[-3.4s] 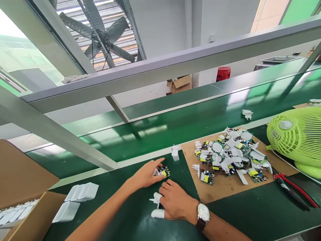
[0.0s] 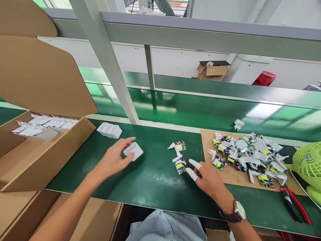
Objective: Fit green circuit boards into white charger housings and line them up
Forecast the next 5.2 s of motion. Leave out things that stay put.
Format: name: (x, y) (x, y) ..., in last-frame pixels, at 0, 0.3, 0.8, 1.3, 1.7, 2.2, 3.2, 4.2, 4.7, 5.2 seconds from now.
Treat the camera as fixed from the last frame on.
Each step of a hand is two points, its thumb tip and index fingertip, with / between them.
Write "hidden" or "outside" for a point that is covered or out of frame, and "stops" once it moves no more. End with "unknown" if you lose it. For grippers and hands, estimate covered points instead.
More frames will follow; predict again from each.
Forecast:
green circuit board with white plug: (181, 165) (181, 165) (181, 165) (181, 165) (178, 171) (178, 156) (174, 158) (175, 160) (162, 157) (161, 156)
green circuit board with white plug: (179, 147) (179, 146) (206, 137) (206, 141) stops
white charger housing: (133, 151) (158, 155) (158, 150) (162, 154) (163, 157) (159, 152) (158, 151) (163, 153) (161, 157) (161, 157)
green circuit board with white plug: (239, 125) (239, 125) (239, 125) (239, 125) (239, 125) (239, 125) (203, 116) hidden hidden hidden
left hand: (132, 153)/(134, 140) (162, 160)/(165, 145) (163, 159)/(161, 150) (162, 167)/(164, 144) (162, 168)/(164, 147) (155, 157)/(163, 144) (157, 157)/(157, 156) (164, 163)/(164, 147) (161, 162)/(164, 148) (159, 160)/(164, 148)
right hand: (191, 170)/(189, 161) (195, 161)/(182, 147) (212, 141)/(207, 133) (189, 169)/(175, 158) (181, 177)/(171, 163) (182, 163)/(179, 147) (207, 114)/(206, 116) (182, 165)/(177, 154) (173, 164)/(166, 150) (172, 164)/(163, 148)

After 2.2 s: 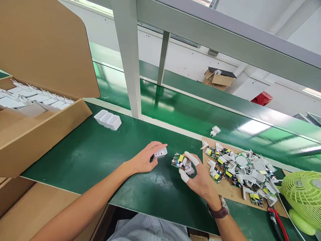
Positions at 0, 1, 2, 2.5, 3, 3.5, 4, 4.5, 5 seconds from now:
green circuit board with white plug: (180, 161) (176, 163) (177, 165) (169, 161) (167, 160) (167, 160) (168, 160) stops
green circuit board with white plug: (215, 131) (211, 124) hidden hidden hidden hidden hidden hidden hidden
left hand: (156, 157)/(167, 146) (158, 158)/(158, 157) (164, 166)/(166, 149) (162, 165)/(168, 150) (160, 162)/(169, 151) (161, 163)/(168, 151) (163, 164)/(169, 151) stops
right hand: (185, 170)/(185, 153) (214, 123)/(213, 124) (183, 171)/(179, 159) (177, 171)/(174, 155) (176, 170)/(171, 152) (177, 170)/(172, 153) (176, 168)/(173, 151) stops

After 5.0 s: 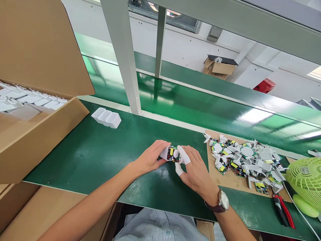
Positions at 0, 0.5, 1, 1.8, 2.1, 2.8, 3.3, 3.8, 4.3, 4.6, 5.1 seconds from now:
white charger housing: (165, 153) (165, 153) (165, 156) (167, 151) (168, 151) (168, 149) (166, 152) (166, 149) (166, 149) (172, 152) (173, 150)
left hand: (167, 158)/(172, 145) (167, 158)/(172, 145) (168, 160)/(172, 147) (167, 155)/(169, 138) (165, 150)/(169, 139) (172, 165)/(166, 135) (169, 157)/(169, 147) (166, 153)/(165, 148) (168, 154)/(166, 147) (174, 165)/(168, 141) (173, 164)/(172, 143)
right hand: (182, 163)/(177, 146) (181, 164)/(177, 147) (182, 165)/(177, 149) (174, 161)/(171, 147) (173, 156)/(171, 155) (173, 159)/(167, 151) (172, 159)/(167, 149) (172, 159)/(171, 148) (171, 159)/(166, 149) (176, 148)/(169, 149) (175, 152)/(175, 146)

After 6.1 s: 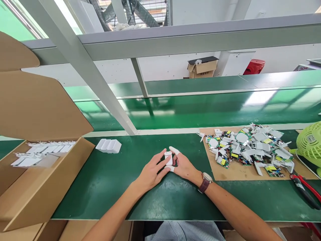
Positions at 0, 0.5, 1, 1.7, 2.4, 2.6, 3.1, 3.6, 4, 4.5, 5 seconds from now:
green circuit board with white plug: (208, 139) (208, 139) (208, 139) (203, 138) (194, 163) (185, 166) (186, 167) (171, 158) stops
white charger housing: (169, 159) (181, 138) (189, 135) stops
white charger housing: (101, 145) (101, 145) (101, 145) (105, 144) (156, 155) (166, 161) (166, 163) (163, 159) stops
left hand: (168, 169)/(171, 159) (184, 142)/(182, 136) (174, 140)/(174, 131) (113, 147)/(113, 146) (159, 160)/(159, 160) (167, 167)/(167, 167) (170, 175)/(167, 150) (166, 164)/(162, 147) (167, 164)/(164, 147) stops
right hand: (168, 168)/(169, 148) (171, 162)/(172, 162) (173, 164)/(174, 163) (202, 141)/(202, 138) (196, 153)/(196, 149) (190, 161)/(191, 153) (194, 173)/(184, 161) (178, 164)/(172, 152) (178, 164)/(170, 152) stops

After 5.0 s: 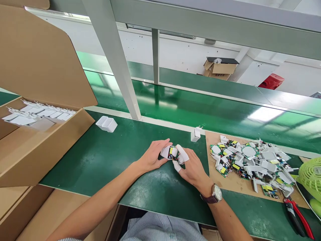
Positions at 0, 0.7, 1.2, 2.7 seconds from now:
left hand: (169, 158)/(170, 140) (167, 159)/(167, 138) (173, 167)/(167, 138) (172, 164)/(169, 143)
right hand: (178, 161)/(175, 145) (172, 162)/(165, 153) (175, 159)/(169, 153) (176, 153)/(170, 152)

